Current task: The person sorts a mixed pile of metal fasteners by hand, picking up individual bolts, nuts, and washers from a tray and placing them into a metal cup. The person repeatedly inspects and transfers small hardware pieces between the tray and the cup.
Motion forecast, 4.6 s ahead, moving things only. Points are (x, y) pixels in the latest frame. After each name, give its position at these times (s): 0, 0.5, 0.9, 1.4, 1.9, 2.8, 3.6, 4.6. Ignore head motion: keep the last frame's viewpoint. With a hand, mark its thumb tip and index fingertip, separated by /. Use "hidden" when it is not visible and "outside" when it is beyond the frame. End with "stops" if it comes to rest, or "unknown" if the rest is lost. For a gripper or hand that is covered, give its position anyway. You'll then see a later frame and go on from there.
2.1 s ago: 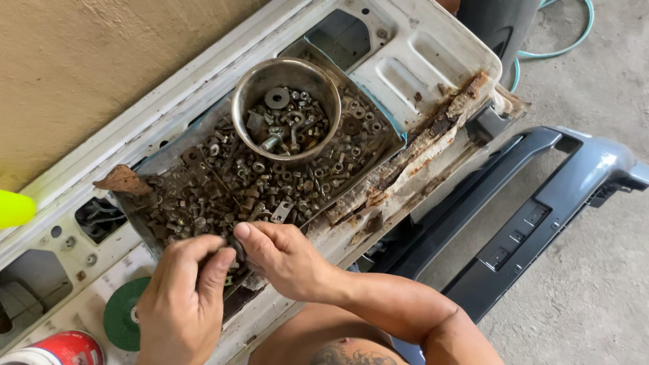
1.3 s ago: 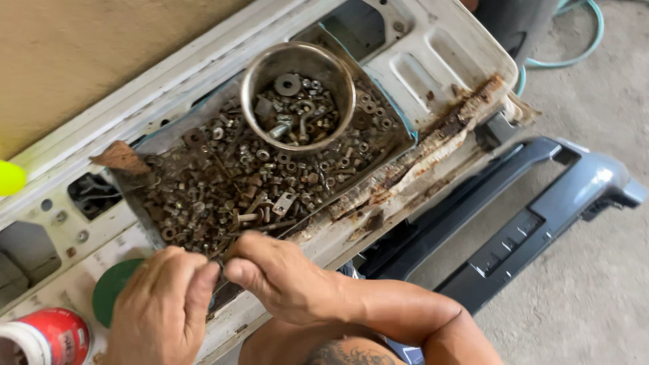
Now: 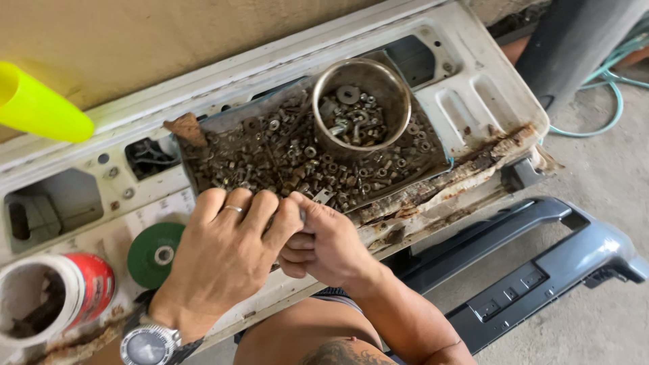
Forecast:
bolt with large washer: hidden (290, 215) (306, 198) (371, 174) (371, 183) (438, 142) (430, 152) (391, 156)
left hand: (278, 229)/(280, 203) (287, 204)/(281, 204) (288, 190)/(275, 224) (370, 152)/(362, 147) (370, 160)/(352, 174) (379, 71)/(368, 80) (369, 81)/(358, 88) (352, 138)/(351, 131)
right hand: (303, 192)/(312, 233) (298, 201)/(298, 219) (331, 200)/(324, 203) (367, 187)/(373, 174) (385, 187)/(394, 176) (439, 153)/(449, 140) (430, 160)/(440, 150) (400, 170)/(409, 151)

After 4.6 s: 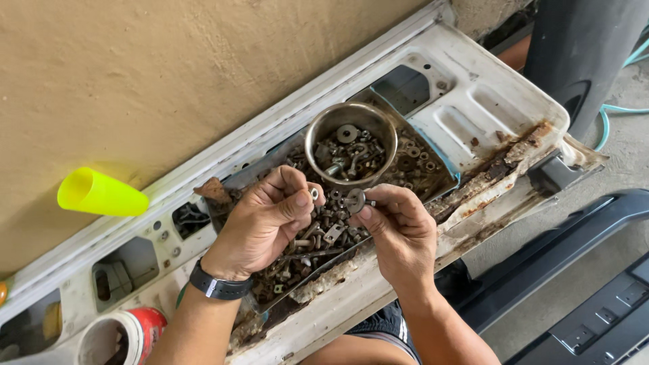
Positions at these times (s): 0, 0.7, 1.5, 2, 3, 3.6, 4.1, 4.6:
bolt with large washer: (355, 201) (294, 233) (305, 239) (293, 244) (249, 295) (253, 285) (248, 298) (253, 300)
small silver nut: (313, 194) (277, 233) (268, 227) (281, 241) hidden (243, 307) stops
left hand: (302, 196)/(304, 189) (266, 232)/(275, 224) (254, 231)/(263, 220) (279, 250)/(279, 237) (239, 311)/(243, 307) (246, 316)/(241, 301) (237, 302)/(239, 294) (252, 305)/(239, 299)
right hand: (366, 212)/(371, 193) (304, 238)/(304, 220) (326, 240)/(313, 246) (302, 249)/(302, 234) (257, 294)/(258, 276) (257, 278)/(263, 282) (253, 282)/(258, 281) (254, 278)/(265, 306)

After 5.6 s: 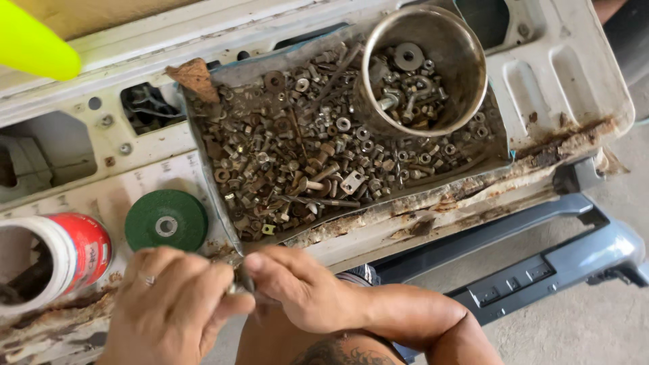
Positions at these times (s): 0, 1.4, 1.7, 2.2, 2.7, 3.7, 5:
bolt with large washer: (243, 278) (227, 269) (228, 264) (265, 228) (341, 205) (487, 160) (498, 167)
left hand: (250, 297)/(221, 277) (230, 274)/(206, 262) (210, 236)/(212, 252) (254, 208)/(243, 229) (476, 104)/(405, 159) (331, 115)/(338, 117) (323, 124)/(310, 125)
right hand: (249, 260)/(255, 291) (243, 253)/(235, 288) (231, 269)/(236, 260) (273, 235)/(274, 217) (437, 170)/(454, 156) (489, 173)/(498, 170) (500, 191)/(514, 174)

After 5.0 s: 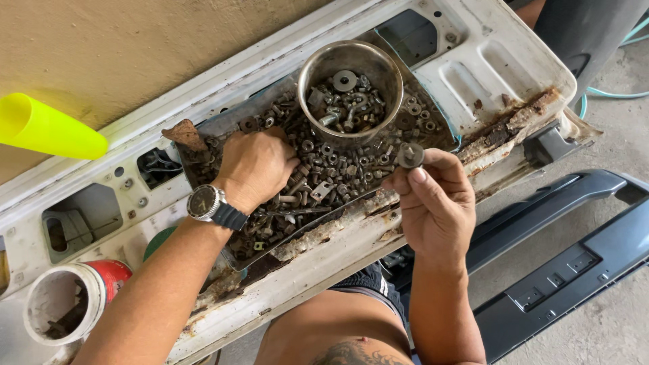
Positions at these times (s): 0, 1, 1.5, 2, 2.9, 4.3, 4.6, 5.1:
bolt with large washer: (410, 155) (370, 164) (297, 179) (292, 184) (290, 189) (283, 210) (275, 221) (266, 228)
small brownish nut: hidden hidden (263, 181) (270, 186) (280, 188) (274, 215) hidden hidden
left hand: (294, 162)/(283, 164) (280, 150)/(283, 149) (251, 189)/(254, 189) (265, 196)/(261, 180) (275, 198)/(269, 180) (278, 220)/(265, 202) (266, 223)/(260, 220) (265, 236)/(255, 219)
right hand: (420, 175)/(423, 158) (385, 179)/(382, 164) (315, 186)/(317, 171) (311, 190)/(312, 179) (305, 197)/(303, 179) (293, 199)/(289, 199) (281, 209)/(283, 208) (275, 212)/(280, 244)

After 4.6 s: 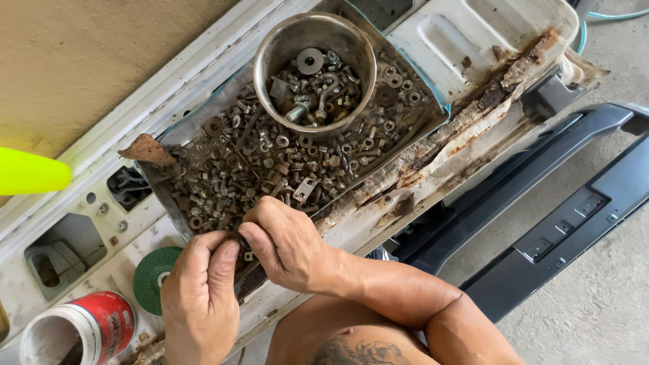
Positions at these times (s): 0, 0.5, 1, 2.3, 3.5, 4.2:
bolt with large washer: (240, 241) (233, 249) (227, 269) (264, 347) (476, 177) (443, 160)
left hand: (231, 245)/(227, 239) (233, 259)/(216, 245) (219, 266)/(208, 276) (246, 334)/(242, 340) (232, 211)/(211, 190) (311, 216)/(303, 188)
right hand: (243, 229)/(247, 226) (240, 230)/(253, 261) (225, 262)/(228, 265) (273, 347)/(264, 334) (477, 189)/(478, 181) (447, 170)/(443, 157)

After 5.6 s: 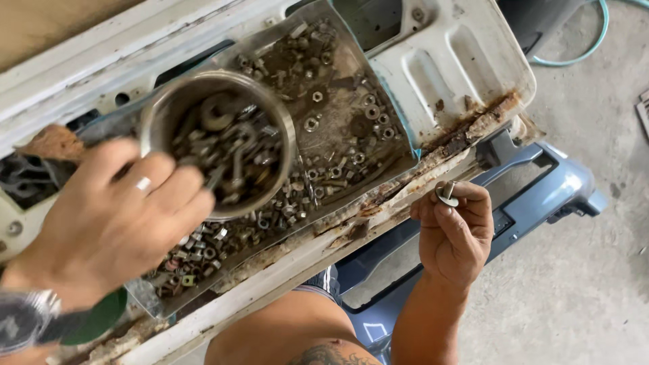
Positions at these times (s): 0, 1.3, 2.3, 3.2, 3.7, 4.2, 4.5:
bolt with large washer: (447, 197) (431, 122) (426, 118) (416, 124) (441, 124) (438, 118) (436, 119)
steel cup of fasteners: (217, 145) (185, 202) stops
left hand: (202, 191)/(182, 200) (156, 309)/(158, 244) (244, 89)/(254, 65) (215, 30)/(238, 19) (196, 61)/(248, 64) (255, 134)/(242, 139) (249, 71)/(271, 76)
right hand: (447, 207)/(453, 193) (432, 132)/(446, 123) (426, 127)/(443, 117) (418, 131)/(433, 126) (443, 134)/(457, 127) (444, 128)/(452, 122) (441, 127)/(450, 121)

